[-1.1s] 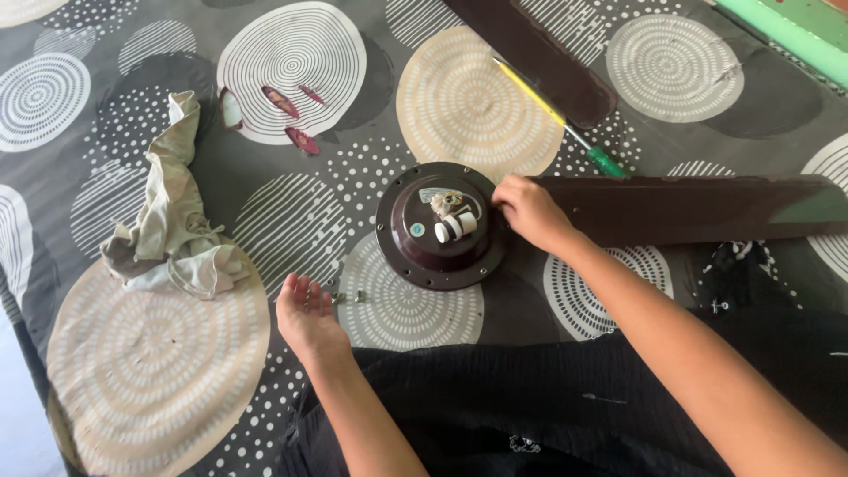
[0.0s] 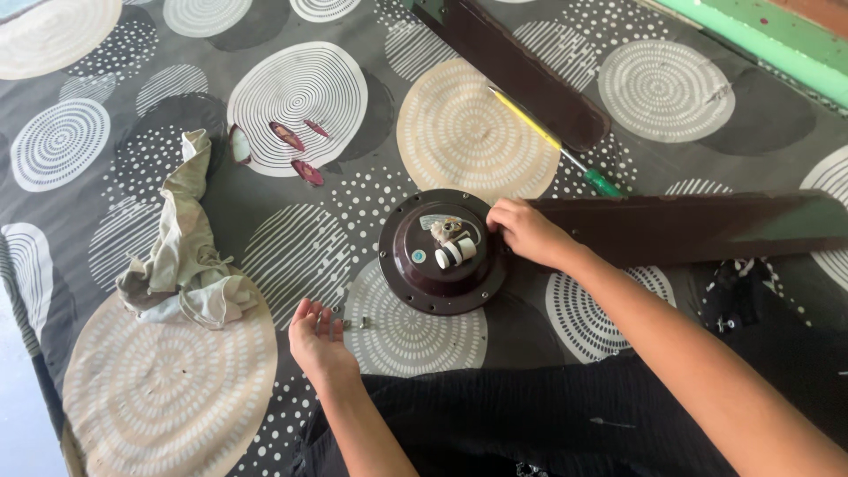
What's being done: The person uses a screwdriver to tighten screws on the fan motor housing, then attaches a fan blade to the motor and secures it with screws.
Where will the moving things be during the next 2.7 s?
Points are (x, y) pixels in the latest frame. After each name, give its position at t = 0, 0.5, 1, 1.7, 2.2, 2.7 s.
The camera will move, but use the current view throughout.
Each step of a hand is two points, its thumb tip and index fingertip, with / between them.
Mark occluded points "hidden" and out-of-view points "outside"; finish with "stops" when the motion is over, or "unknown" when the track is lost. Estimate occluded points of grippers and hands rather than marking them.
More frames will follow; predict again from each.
handful of small screws: (322, 331) (322, 331) (324, 330) (325, 332) (304, 346) (298, 351)
left hand: (309, 318)/(305, 301) (307, 317)/(304, 302) (307, 315)/(306, 301) (307, 317)/(307, 300) (278, 336)/(279, 322) (271, 336)/(271, 322)
right hand: (505, 232)/(493, 228) (499, 236)/(497, 219) (502, 230)/(492, 223) (495, 222)/(493, 217) (318, 349)/(318, 344) (332, 352)/(327, 349)

